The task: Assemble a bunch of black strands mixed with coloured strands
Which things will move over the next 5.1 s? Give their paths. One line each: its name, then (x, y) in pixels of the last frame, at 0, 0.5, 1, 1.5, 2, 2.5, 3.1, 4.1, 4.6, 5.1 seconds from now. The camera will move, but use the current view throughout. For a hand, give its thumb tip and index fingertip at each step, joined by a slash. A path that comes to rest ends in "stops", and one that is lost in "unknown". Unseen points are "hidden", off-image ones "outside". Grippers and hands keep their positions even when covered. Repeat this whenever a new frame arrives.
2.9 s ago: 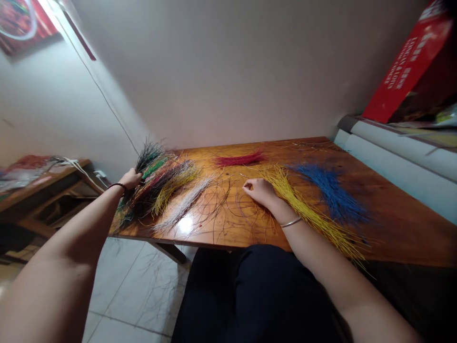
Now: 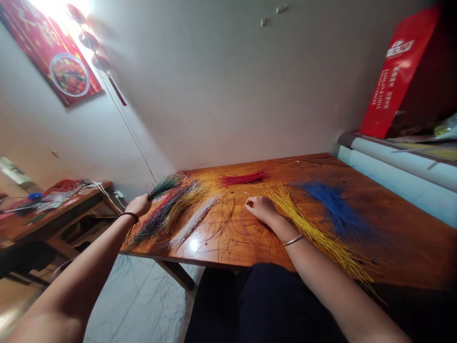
bunch of black and green strands: (146, 200) (165, 200) (187, 199) (214, 198) (229, 203) (226, 203) (223, 202) (226, 203) stops
single yellow strand: hidden hidden hidden hidden hidden hidden (247, 202) (255, 183) (185, 186) (227, 182)
right hand: (247, 205)/(247, 207) (248, 204)/(247, 206) (247, 205)/(247, 206) (247, 190)/(241, 197) (248, 188)/(252, 184) (252, 185)/(255, 190) (264, 213)/(271, 220) (274, 177)/(273, 178) (198, 178)/(199, 180) (225, 167)/(229, 178)

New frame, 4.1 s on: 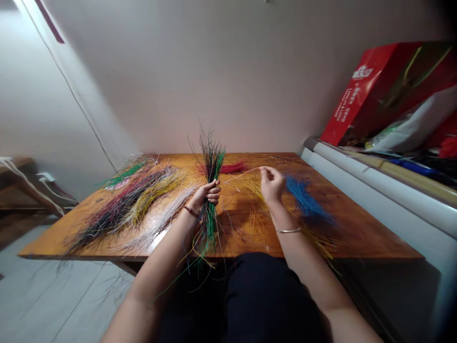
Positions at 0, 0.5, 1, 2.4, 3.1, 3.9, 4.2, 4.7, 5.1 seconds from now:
single yellow strand: (243, 173) (169, 170) (218, 170) hidden hidden hidden hidden hidden hidden
right hand: (264, 168)/(261, 169) (188, 160)/(188, 164) (218, 152)/(220, 166) unknown

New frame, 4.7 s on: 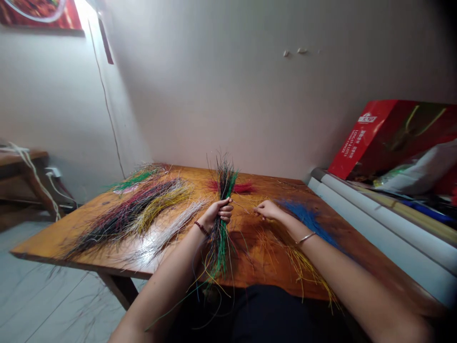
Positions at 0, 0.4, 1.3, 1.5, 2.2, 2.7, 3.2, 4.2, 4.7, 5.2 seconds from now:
bunch of black and green strands: (223, 212) (222, 212) (222, 209) (222, 209) (224, 210) (223, 208) (218, 204) (168, 204) (218, 199) (220, 205)
left hand: (229, 199)/(229, 202) (229, 198)/(224, 205) (226, 196)/(225, 199) (227, 197)/(226, 200) (229, 198)/(229, 201) (229, 198)/(229, 200) (220, 190)/(220, 194) (160, 191)/(163, 203) (220, 185)/(221, 188) (223, 193)/(223, 196)
right hand: (255, 209)/(258, 215) (239, 216)/(238, 224) (297, 212)/(291, 213) (250, 224)/(245, 227) (306, 196)/(300, 199) (313, 232)/(317, 248) (297, 221)/(302, 239) (212, 214)/(213, 229) (240, 205)/(231, 210) (245, 198)/(242, 207)

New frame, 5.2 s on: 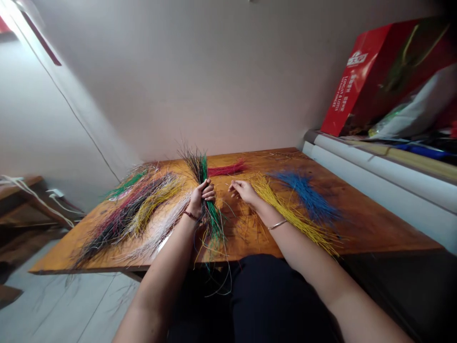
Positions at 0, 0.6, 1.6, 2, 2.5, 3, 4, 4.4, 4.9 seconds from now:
bunch of black and green strands: (206, 192) (205, 192) (209, 195) (207, 194) (207, 194) (208, 193) (216, 199) (215, 197) (212, 196)
short pale strand piece: (231, 191) (287, 159) hidden hidden hidden hidden hidden hidden hidden
single red strand: hidden hidden hidden hidden hidden hidden hidden (227, 181) (303, 134)
left hand: (208, 180)/(208, 183) (207, 180)/(207, 183) (211, 183)/(211, 187) (210, 181)/(207, 188) (210, 181)/(207, 188) (211, 181)/(208, 187) (227, 188)/(223, 194) (223, 184)/(223, 189) (219, 182)/(213, 191)
right hand: (230, 180)/(230, 189) (288, 152)/(288, 162) (234, 164)/(232, 166) (265, 169)/(265, 172) (272, 181)/(272, 186) (301, 175)/(302, 179) (226, 179)/(226, 180) (231, 176)/(232, 179) (304, 138)/(302, 143)

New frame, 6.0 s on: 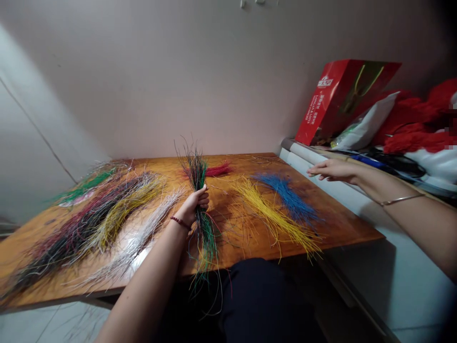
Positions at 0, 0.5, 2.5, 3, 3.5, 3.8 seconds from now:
single red strand: (307, 174) (248, 155) hidden hidden (291, 159) (223, 153)
left hand: (209, 187)/(202, 195) (205, 185)/(199, 194) (205, 185)/(199, 193) (203, 184)/(197, 192) (203, 184)/(198, 193) (200, 183)/(196, 192)
right hand: (306, 171)/(307, 176) (251, 157)/(252, 156) unknown

